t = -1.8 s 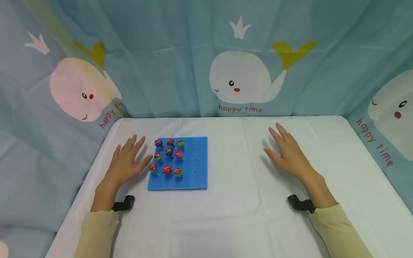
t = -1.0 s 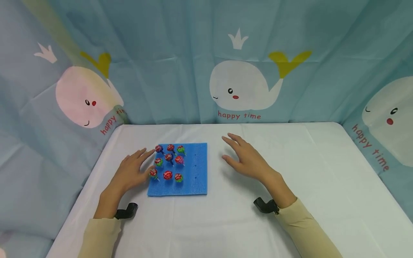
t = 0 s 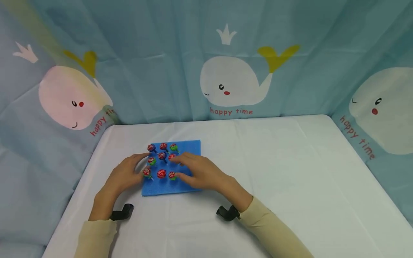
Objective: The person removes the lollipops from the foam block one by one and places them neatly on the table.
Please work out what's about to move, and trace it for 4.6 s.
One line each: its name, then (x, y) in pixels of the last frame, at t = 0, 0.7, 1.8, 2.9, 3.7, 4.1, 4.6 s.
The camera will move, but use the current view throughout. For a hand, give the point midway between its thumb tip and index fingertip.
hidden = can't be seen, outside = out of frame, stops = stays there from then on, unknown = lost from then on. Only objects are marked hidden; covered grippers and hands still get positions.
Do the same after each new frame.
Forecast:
green lollipop: (172, 176) (172, 174) (171, 174) (180, 158) (203, 146) (207, 146) (208, 149)
right hand: (169, 171) (166, 177) (165, 179) (175, 161) (198, 147) (202, 147) (203, 149)

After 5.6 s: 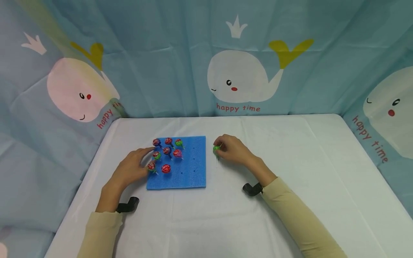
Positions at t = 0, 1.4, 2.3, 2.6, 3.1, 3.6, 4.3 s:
right hand: (212, 149) (210, 146) (196, 148) (188, 149) (178, 152) (173, 155) (169, 156)

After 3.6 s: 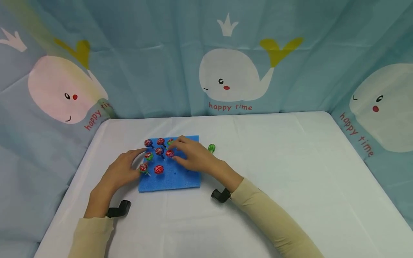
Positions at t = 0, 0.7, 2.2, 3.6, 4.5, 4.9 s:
pink lollipop: (170, 154) (170, 153) (173, 147) (204, 142) (218, 145) (218, 146)
right hand: (166, 155) (162, 157) (166, 148) (198, 144) (213, 146) (213, 147)

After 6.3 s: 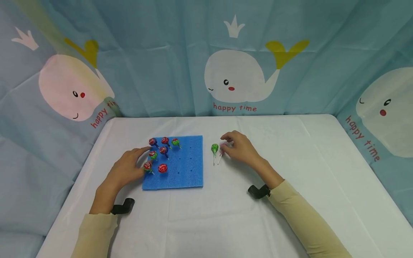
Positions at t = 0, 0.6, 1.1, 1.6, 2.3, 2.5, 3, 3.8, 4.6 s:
green lollipop: (176, 143) (176, 143) (176, 143) (176, 143) (176, 143) (175, 142) (177, 143) (177, 139) (206, 138)
right hand: (217, 144) (207, 144) (192, 143) (177, 143) (169, 142) (168, 144) (169, 144) (170, 138) (200, 138)

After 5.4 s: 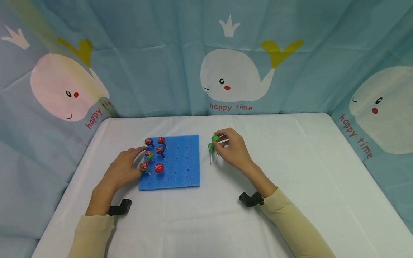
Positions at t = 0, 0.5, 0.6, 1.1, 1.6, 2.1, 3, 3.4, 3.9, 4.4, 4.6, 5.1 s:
green lollipop: (216, 138) (224, 140) (225, 141) (227, 143) (225, 143) (225, 145) stops
right hand: (211, 140) (219, 141) (219, 142) (222, 143) (221, 144) (220, 145) (218, 146) (213, 144) (202, 148) (193, 151) (188, 151) (166, 159)

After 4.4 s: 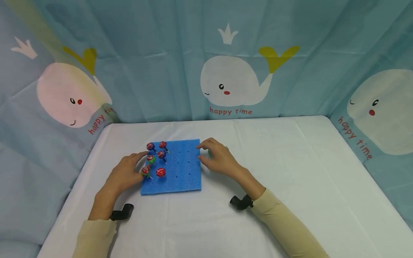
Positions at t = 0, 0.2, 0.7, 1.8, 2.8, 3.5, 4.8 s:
red lollipop: (161, 173) (161, 173) (161, 173) (161, 173) (159, 172) (158, 170) (172, 160)
right hand: (194, 154) (189, 154) (168, 163) (156, 174) (151, 177) (150, 174) (164, 163)

